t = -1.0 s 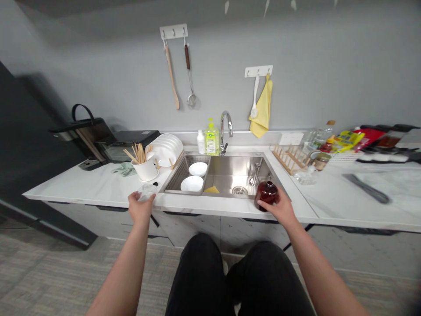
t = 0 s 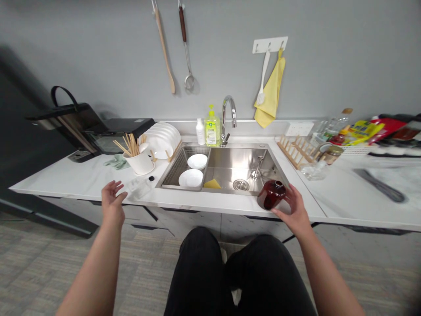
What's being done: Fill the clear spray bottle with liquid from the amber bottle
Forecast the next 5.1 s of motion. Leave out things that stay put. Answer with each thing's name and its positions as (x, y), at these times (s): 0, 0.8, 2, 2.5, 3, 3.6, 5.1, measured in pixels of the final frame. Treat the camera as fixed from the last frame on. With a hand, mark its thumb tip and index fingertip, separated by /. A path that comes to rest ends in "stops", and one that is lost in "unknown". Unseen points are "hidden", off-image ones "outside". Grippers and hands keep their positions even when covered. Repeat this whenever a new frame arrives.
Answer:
clear square bottle: (138, 188) (211, 222) (219, 201) (234, 227) (244, 243) (240, 254) (239, 252)
white spray pump: (140, 184) (140, 184) (145, 190) (199, 228) (217, 252) (232, 269) (232, 263)
left hand: (128, 193)/(116, 183) (204, 233)/(196, 204) (149, 191)/(145, 188) (204, 230)/(201, 224) (223, 258)/(220, 248) (237, 274)/(245, 263) (233, 269)/(242, 252)
right hand: (270, 208)/(288, 184) (211, 242)/(214, 202) (216, 211)/(220, 191) (235, 248)/(241, 221) (242, 266)/(245, 235) (240, 278)/(238, 248) (240, 275)/(239, 243)

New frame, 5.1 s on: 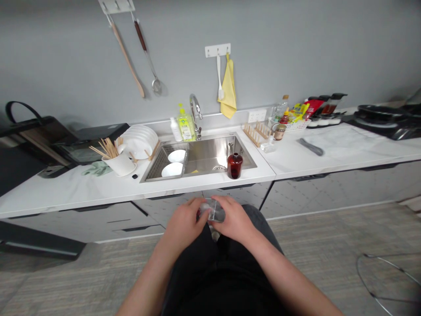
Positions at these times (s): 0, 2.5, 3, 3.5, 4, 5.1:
clear square bottle: (215, 211) (119, 183) stops
white spray pump: (203, 209) hidden (108, 183) stops
clear square bottle: (268, 147) (268, 147) (268, 147) (269, 145) (271, 162) (228, 223)
white spray pump: (271, 139) (271, 139) (271, 139) (274, 140) (277, 158) (227, 218)
left hand: (205, 213)/(210, 201) (146, 180)/(127, 169) (192, 170)/(189, 161) (192, 170)/(188, 164) (189, 169)/(186, 164) (232, 225)/(227, 218)
right hand: (213, 220)/(208, 197) (215, 200)/(207, 181) (248, 173)/(248, 174) (260, 147)/(279, 141) (266, 161)/(275, 158) (224, 240)/(223, 211)

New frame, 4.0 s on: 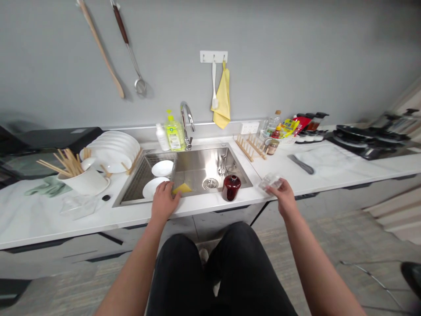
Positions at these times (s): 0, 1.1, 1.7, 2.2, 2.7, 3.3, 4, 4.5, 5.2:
clear square bottle: (269, 184) (230, 278) (228, 278) (226, 284) (227, 283) (227, 284) (226, 278) (225, 278) (222, 282)
white spray pump: (278, 183) (233, 288) (229, 287) (229, 295) (233, 293) (231, 293) (224, 287) (225, 287) (229, 285)
left hand: (178, 190)/(175, 183) (238, 288)/(229, 273) (242, 296)/(229, 253) (236, 296)/(232, 254) (233, 298)/(229, 253) (231, 288)/(230, 258) (224, 276)/(221, 253) (223, 275)/(221, 254) (228, 276)/(227, 258)
right hand: (266, 185)/(273, 180) (226, 306)/(223, 260) (229, 300)/(223, 262) (226, 310)/(220, 264) (227, 309)/(223, 263) (226, 314)/(223, 265) (224, 304)/(222, 265) (224, 304)/(219, 265) (219, 307)/(215, 266)

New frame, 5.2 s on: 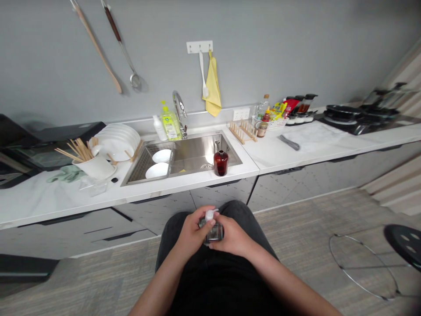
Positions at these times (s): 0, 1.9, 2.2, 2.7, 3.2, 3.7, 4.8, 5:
clear square bottle: (212, 231) (203, 197) (208, 195) (207, 194) (209, 194) (200, 198) (184, 200) (177, 187)
white spray pump: (210, 215) hidden (112, 191) (116, 190) (118, 192) (113, 187) stops
right hand: (210, 246)/(206, 219) (204, 205)/(200, 189) (209, 203)/(206, 188) (207, 203)/(205, 187) (209, 204)/(207, 186) (198, 209)/(197, 187) (212, 168)/(221, 156) (211, 165)/(219, 154)

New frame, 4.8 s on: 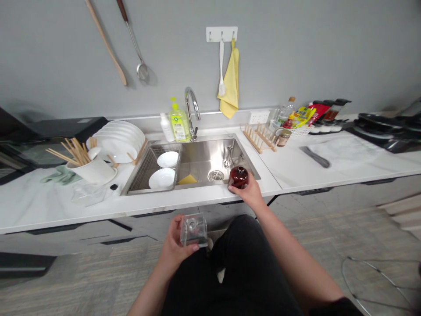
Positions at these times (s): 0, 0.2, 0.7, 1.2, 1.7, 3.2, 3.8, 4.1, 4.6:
amber bottle: (238, 179) (238, 176) (218, 146) (212, 149) (211, 150) (209, 153) stops
clear square bottle: (194, 230) (187, 213) (190, 145) (193, 141) (195, 142) stops
left hand: (198, 244)/(186, 218) (188, 224)/(180, 201) (189, 149)/(187, 139) (193, 144)/(190, 136) (195, 145)/(193, 138) (197, 148)/(194, 137) stops
right hand: (228, 186)/(238, 170) (228, 183)/(236, 168) (214, 156)/(214, 142) (209, 157)/(208, 145) (208, 158)/(208, 146) (209, 162)/(206, 150) stops

